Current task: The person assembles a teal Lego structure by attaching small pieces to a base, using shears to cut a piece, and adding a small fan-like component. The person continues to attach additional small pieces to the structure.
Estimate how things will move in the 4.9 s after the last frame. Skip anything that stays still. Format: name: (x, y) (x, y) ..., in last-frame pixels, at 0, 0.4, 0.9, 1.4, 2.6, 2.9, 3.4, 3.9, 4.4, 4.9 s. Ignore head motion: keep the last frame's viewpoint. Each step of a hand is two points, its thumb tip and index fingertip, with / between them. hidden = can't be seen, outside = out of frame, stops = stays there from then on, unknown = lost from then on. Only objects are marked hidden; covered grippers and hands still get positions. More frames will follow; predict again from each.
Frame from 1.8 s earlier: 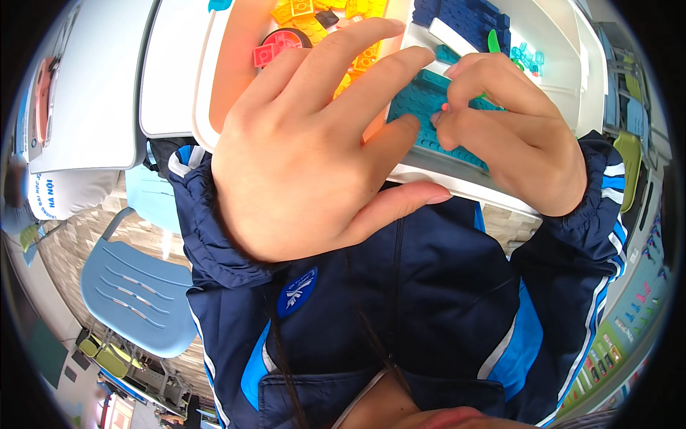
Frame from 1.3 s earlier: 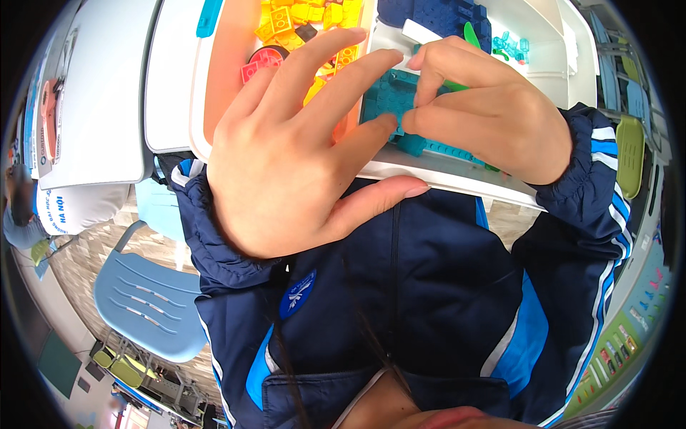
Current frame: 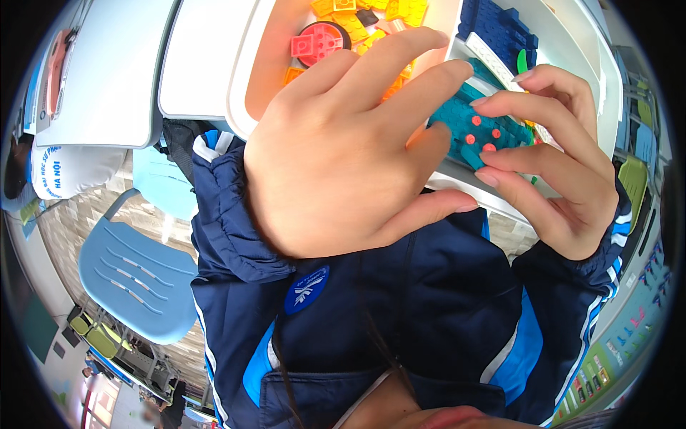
small pink Lego flower: hidden hidden hidden hidden (543, 180) (474, 130) (460, 123) (449, 124) stops
small pink Lego flower: hidden hidden hidden (526, 198) (526, 198) (526, 198) (526, 198) (526, 198) (536, 186) (548, 170)
left hand: (434, 182)/(418, 121) (425, 161)/(411, 112) (437, 188)/(414, 134) (436, 198)/(425, 133) (436, 201)/(438, 150) (441, 202)/(435, 153) (439, 211)/(433, 158) (434, 195)/(437, 146) (434, 201)/(423, 146) (434, 204)/(435, 152)
right hand: (498, 180)/(504, 161) (475, 155)/(478, 144) (475, 149)/(479, 144) (566, 140)/(560, 116) (556, 188)/(559, 171) (500, 139)/(496, 126) (472, 131)/(465, 117) (487, 135)/(483, 123) (533, 196)/(535, 191) (565, 180)/(554, 168)

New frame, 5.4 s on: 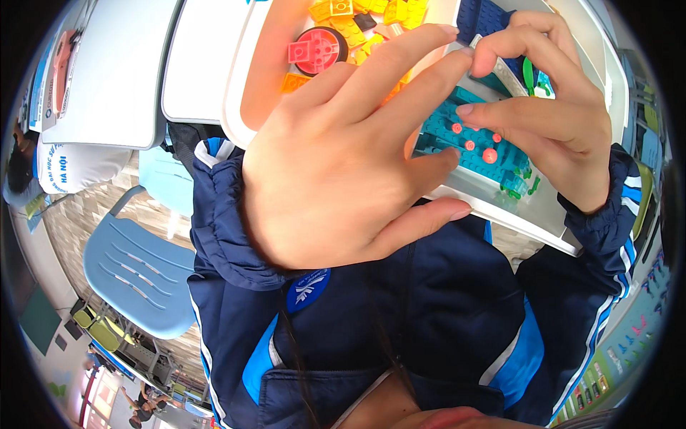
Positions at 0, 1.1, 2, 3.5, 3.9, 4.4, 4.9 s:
white Lego beam with yellow hub and green fan blades: (520, 86) hidden (530, 104) (546, 104) stops
small green Lego leaf: hidden hidden hidden (525, 126) (473, 91) (458, 94) (451, 93)
left hand: (437, 196)/(426, 150) (433, 199)/(433, 146) (438, 179)/(418, 114) (434, 163)/(429, 122) (447, 159)/(439, 121) (429, 174)/(422, 140) (418, 180)/(407, 147)
right hand: (502, 125)/(481, 109) (524, 114)/(488, 103) (561, 118)/(559, 101) (535, 138)/(533, 125) (500, 105)/(488, 87) (490, 109)/(483, 90) (563, 175)/(562, 158)

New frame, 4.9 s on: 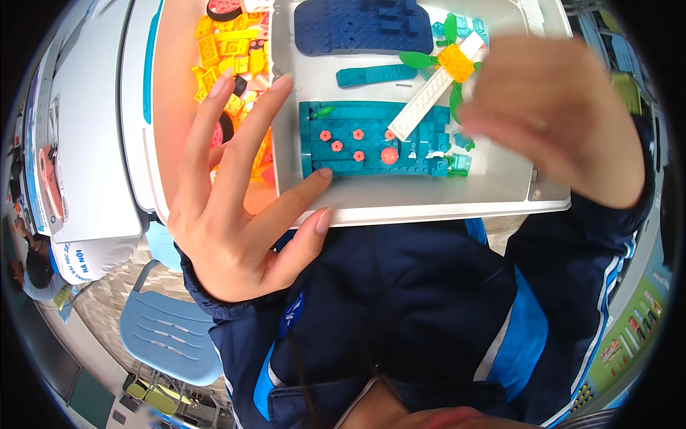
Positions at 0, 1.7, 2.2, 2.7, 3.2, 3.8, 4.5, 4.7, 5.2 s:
small curved green Lego sprig: hidden hidden hidden hidden (473, 185) (356, 160) (355, 166) (346, 167) (346, 167)
left hand: (315, 206)/(308, 176) (308, 229)/(295, 205) (299, 228)/(289, 198) (285, 237)/(272, 209) (292, 234)/(283, 200) (302, 231)/(290, 200) (298, 228)/(290, 197) (297, 226)/(286, 199) (293, 229)/(279, 201)
right hand: (489, 132)/(474, 115) (383, 184)/(336, 158) (430, 165)/(410, 133) (475, 168)/(469, 158) (503, 181)/(489, 171) (393, 156)/(373, 147) (387, 159)/(366, 149) (426, 131)/(411, 104) (487, 141)/(486, 135)

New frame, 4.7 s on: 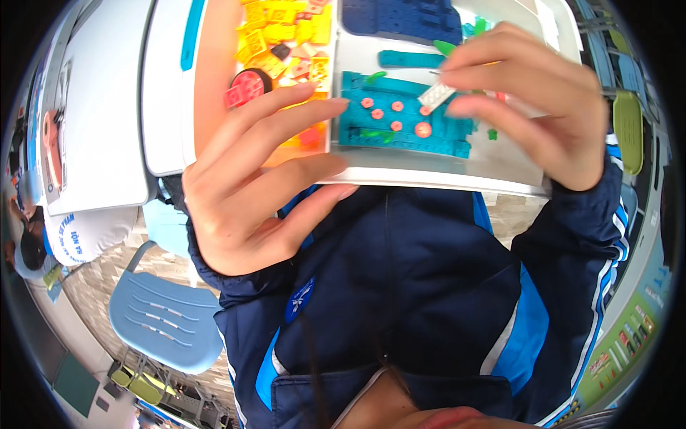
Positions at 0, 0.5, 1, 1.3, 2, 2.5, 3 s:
small green Lego leaf cluster: (492, 134) (493, 138) (481, 125) (432, 82) (398, 71) (399, 77) (393, 78)
right hand: (466, 112)/(458, 86) (505, 138)/(505, 132) (503, 130)/(490, 113) (443, 75)/(437, 71) (426, 71)/(407, 62) (418, 69)/(411, 70) (405, 69)/(403, 73)

